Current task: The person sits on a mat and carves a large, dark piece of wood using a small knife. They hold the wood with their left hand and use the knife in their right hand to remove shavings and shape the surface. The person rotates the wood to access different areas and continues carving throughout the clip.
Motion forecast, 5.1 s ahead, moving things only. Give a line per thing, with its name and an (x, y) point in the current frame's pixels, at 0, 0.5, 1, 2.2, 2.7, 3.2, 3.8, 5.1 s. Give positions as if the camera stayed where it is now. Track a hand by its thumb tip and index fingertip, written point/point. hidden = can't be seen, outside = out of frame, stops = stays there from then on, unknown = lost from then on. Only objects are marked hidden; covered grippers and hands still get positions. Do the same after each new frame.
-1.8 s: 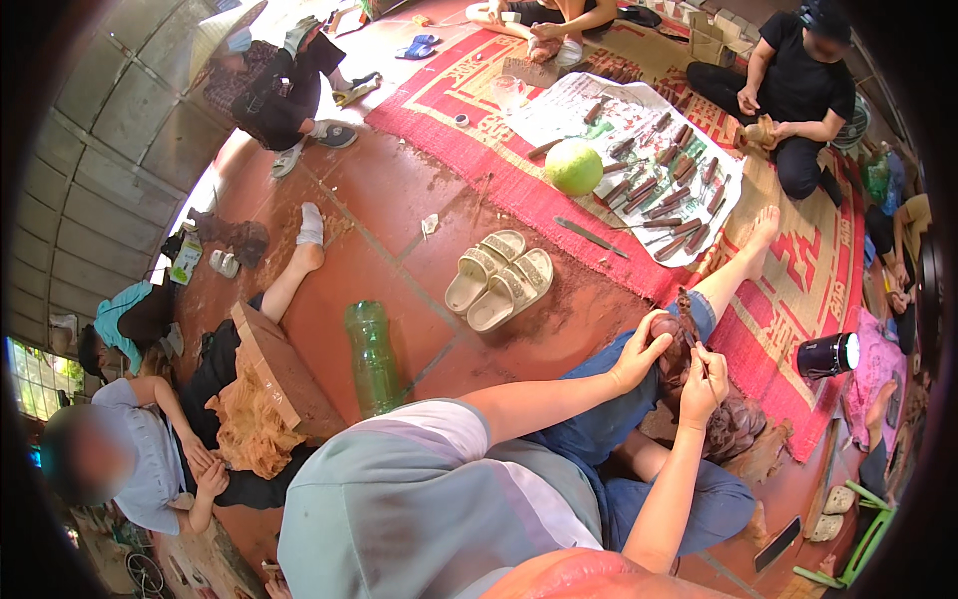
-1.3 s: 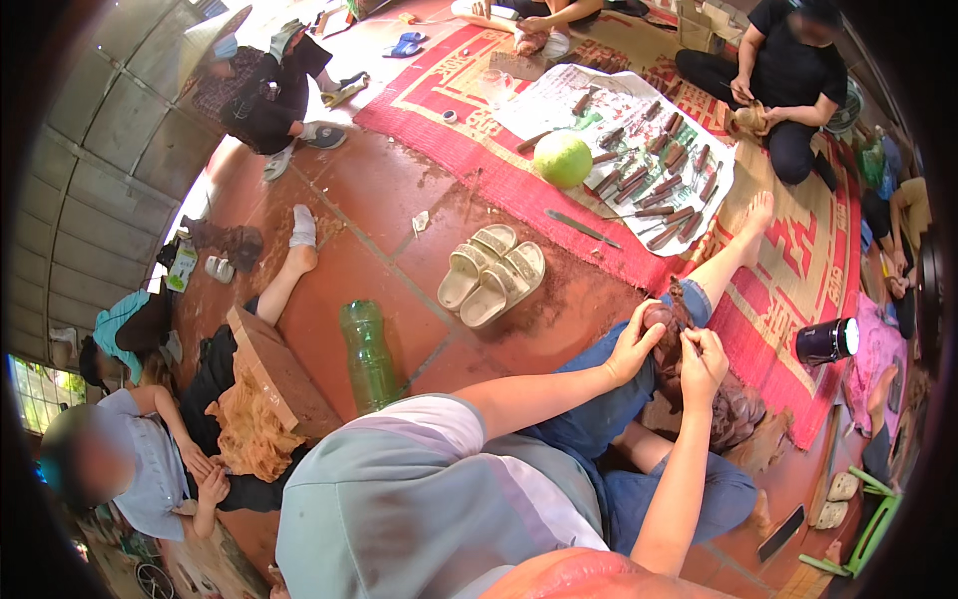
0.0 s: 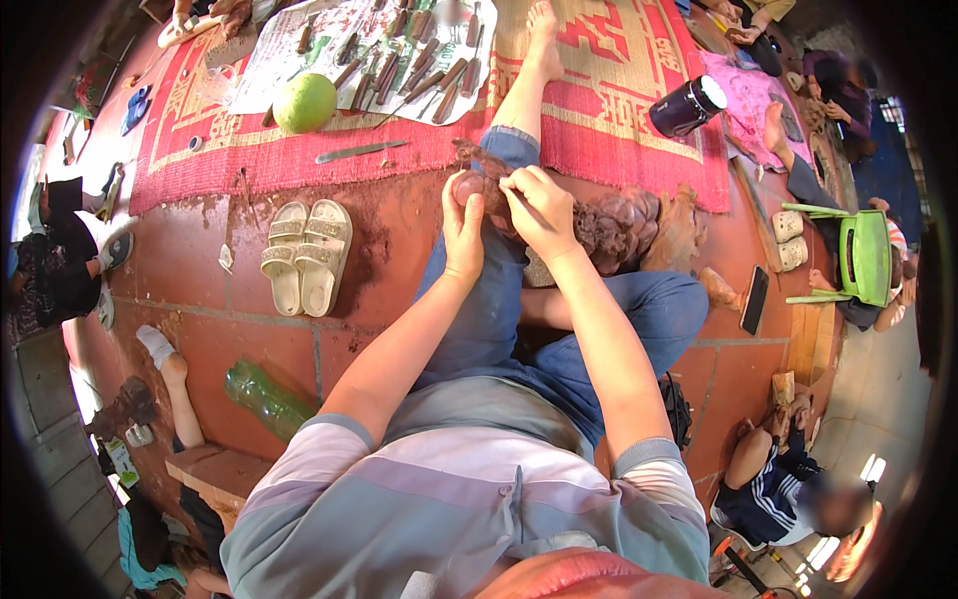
flat metal carving knife: (527, 202) (526, 200) (522, 190) (512, 175) (507, 174) (515, 174) (503, 178) (507, 182)
right hand: (513, 183)/(516, 183) (510, 187)/(517, 186) (509, 187)/(511, 180) (500, 174)/(500, 165) (500, 174)/(500, 166) (498, 172)/(500, 166) (499, 175)/(499, 169) (501, 182)/(502, 177)

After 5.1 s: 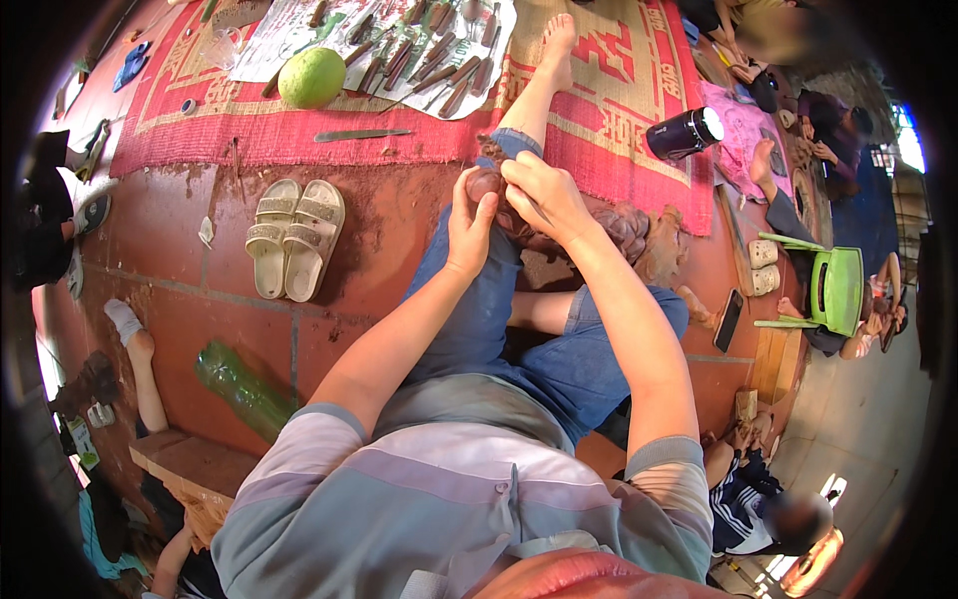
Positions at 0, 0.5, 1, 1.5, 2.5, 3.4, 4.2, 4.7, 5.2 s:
flat metal carving knife: (518, 186) (529, 196) (527, 194) (524, 189) (650, 179) (555, 176) (532, 192) (530, 192) (536, 197)
right hand: (512, 185)/(514, 180) (518, 189)/(520, 182) (516, 189)/(520, 181) (518, 186)/(523, 182) (609, 155)/(613, 143) (525, 167)/(528, 161) (522, 189)/(520, 180) (525, 188)/(525, 180) (527, 193)/(529, 186)

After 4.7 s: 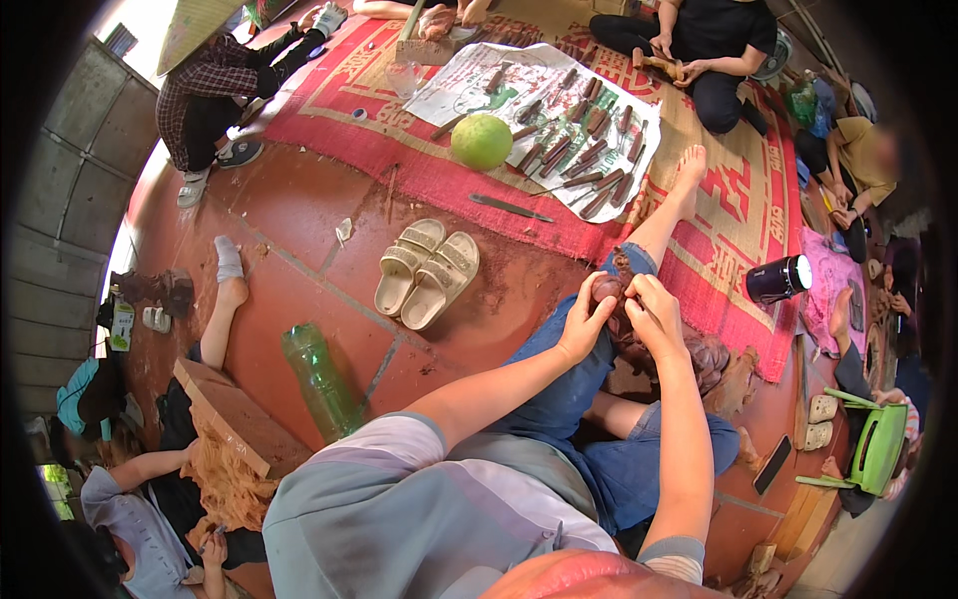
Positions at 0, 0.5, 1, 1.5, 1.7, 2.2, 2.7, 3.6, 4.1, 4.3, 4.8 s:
flat metal carving knife: (639, 302) (643, 308) (651, 324) (702, 410) (696, 393) (634, 291) (657, 289) (730, 403) (724, 395) (725, 399) (717, 393)
right hand: (636, 298)/(638, 291) (636, 302)/(640, 297) (643, 310)/(647, 308) (688, 373)/(693, 371) (680, 356)/(682, 350) (628, 287)/(632, 283) (649, 282)/(652, 276) (723, 379)/(726, 378) (715, 373)/(720, 367) (712, 372)/(714, 366) (706, 368)/(706, 363)

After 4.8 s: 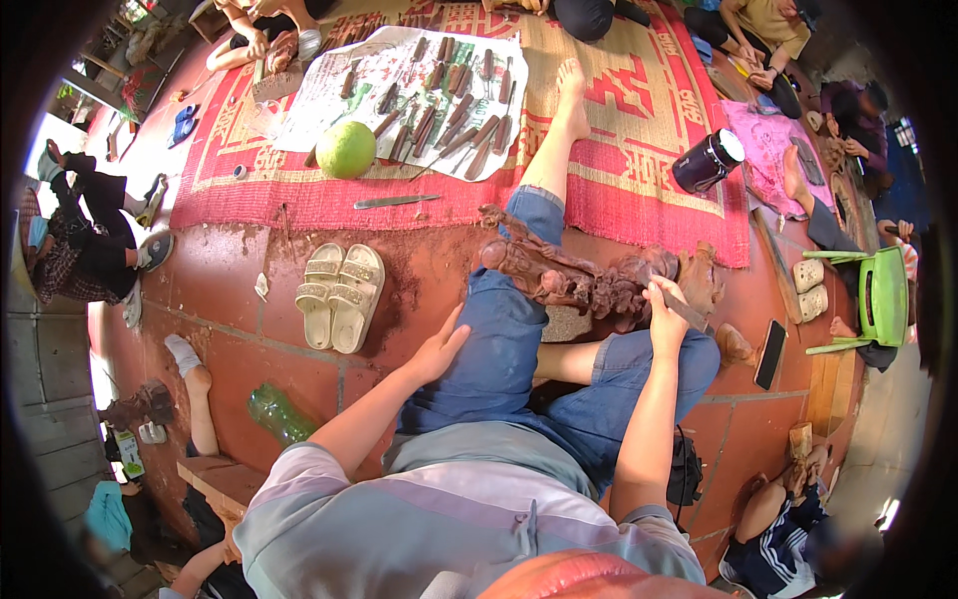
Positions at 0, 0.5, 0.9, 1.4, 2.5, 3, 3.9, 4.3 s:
large dark reddish wood carving: (584, 282) (578, 279) (573, 280) (574, 276) (569, 278) (573, 287) (566, 298) (568, 299)
flat metal carving knife: (677, 305) (675, 309) (671, 311) (668, 313) (662, 311) (670, 305) (560, 287) (559, 286)
left hand: (466, 330)/(458, 305) (464, 260)/(469, 243) (475, 255)/(474, 238) (480, 215)/(469, 208) (471, 273)/(460, 251) (488, 264)/(487, 240) (468, 297)/(488, 280) (469, 297)/(489, 280)
right hand: (654, 284)/(654, 278) (660, 283)/(664, 279) (656, 284)/(661, 278) (654, 286)/(658, 281) (653, 289)/(657, 280) (672, 285)/(652, 280) (526, 290)/(529, 288) (515, 294)/(521, 286)

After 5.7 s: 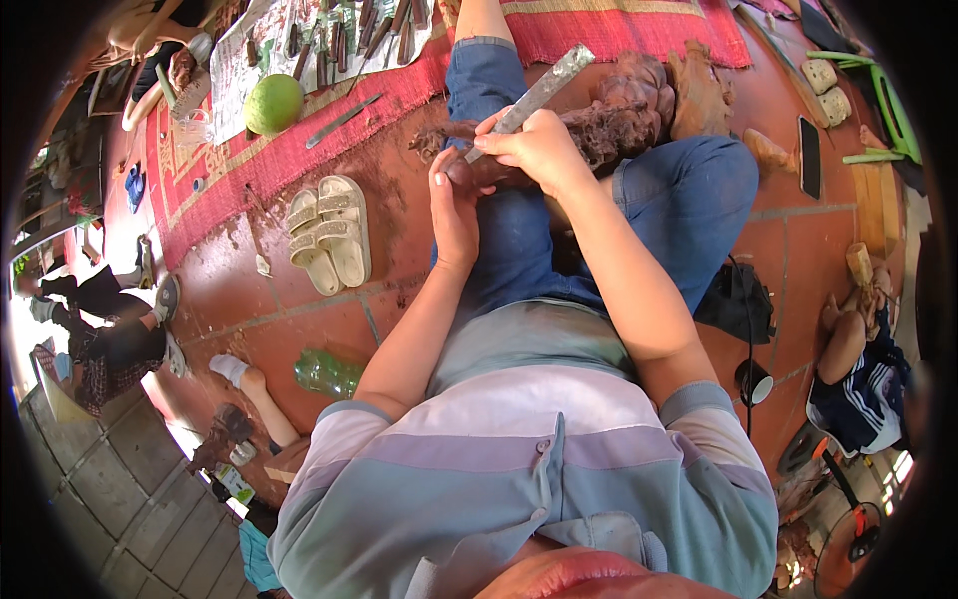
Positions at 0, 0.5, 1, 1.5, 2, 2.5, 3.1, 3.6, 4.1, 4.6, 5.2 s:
flat metal carving knife: (530, 102) (518, 103) (530, 123) (537, 124) (542, 118) (545, 113) (554, 158) (565, 195) (580, 187) (569, 170) (564, 160)
left hand: (436, 173)/(454, 148) (436, 169)/(454, 144) (436, 172)/(453, 144) (430, 174)/(455, 147) (424, 175)/(452, 146) (445, 170)/(451, 146) (493, 178)/(456, 147) (513, 201)/(475, 173) (517, 201)/(483, 176) (516, 205)/(480, 178) (511, 201)/(472, 170)
right hand: (479, 141)/(481, 134) (468, 142)/(470, 140) (473, 158)/(479, 150) (478, 153)/(484, 146) (485, 147)/(488, 141) (487, 140)/(491, 131) (487, 158)/(492, 155) (503, 197)/(511, 193) (519, 196)/(528, 194) (507, 184)/(520, 188) (495, 165)/(508, 172)

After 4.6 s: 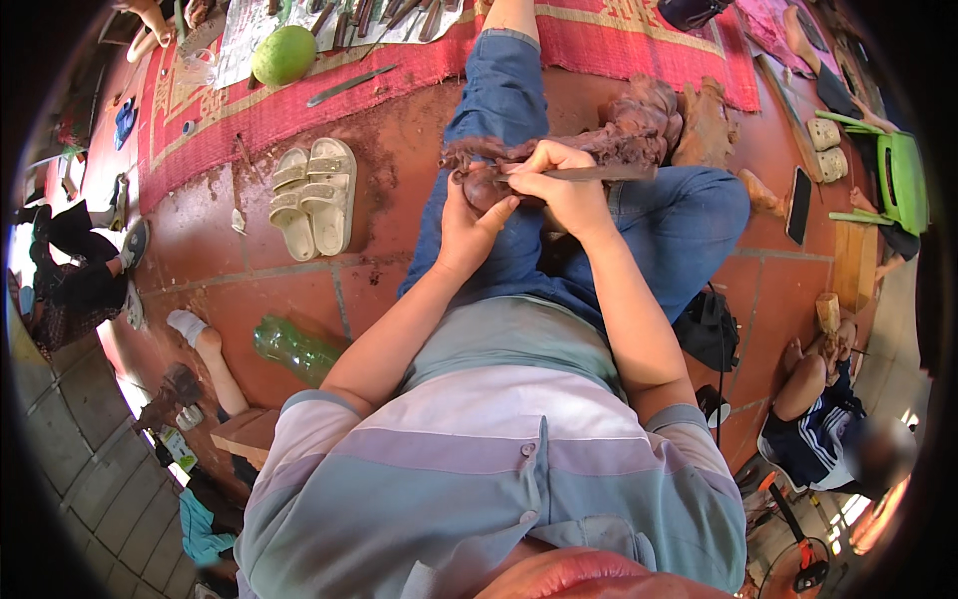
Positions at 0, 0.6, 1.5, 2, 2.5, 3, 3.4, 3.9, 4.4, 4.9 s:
large dark reddish wood carving: (572, 153) (572, 151) (565, 159) (577, 155) (578, 150) (581, 153) (578, 150) (572, 149) (587, 114) (646, 63)
flat metal carving knife: (578, 174) (575, 163) (641, 164) (764, 266) (758, 162) (702, 115) (726, 123) (706, 92) (730, 111) (712, 103)
left hand: (516, 198)/(485, 166) (512, 193)/(478, 156) (501, 185)/(476, 155) (446, 152)/(470, 147) (482, 171)/(464, 152) (479, 174)/(461, 156) (488, 178)/(470, 157) (485, 176)/(465, 156) (492, 75)/(475, 65) (655, 34)/outside
right hand: (515, 175)/(526, 181) (507, 154)/(518, 164) (595, 144)/(606, 159) (761, 222)/(756, 229) (730, 135)/(730, 128) (676, 106)/(676, 99) (700, 109)/(700, 101) (687, 88)/(686, 86) (710, 98)/(712, 94) (702, 93)/(695, 87)

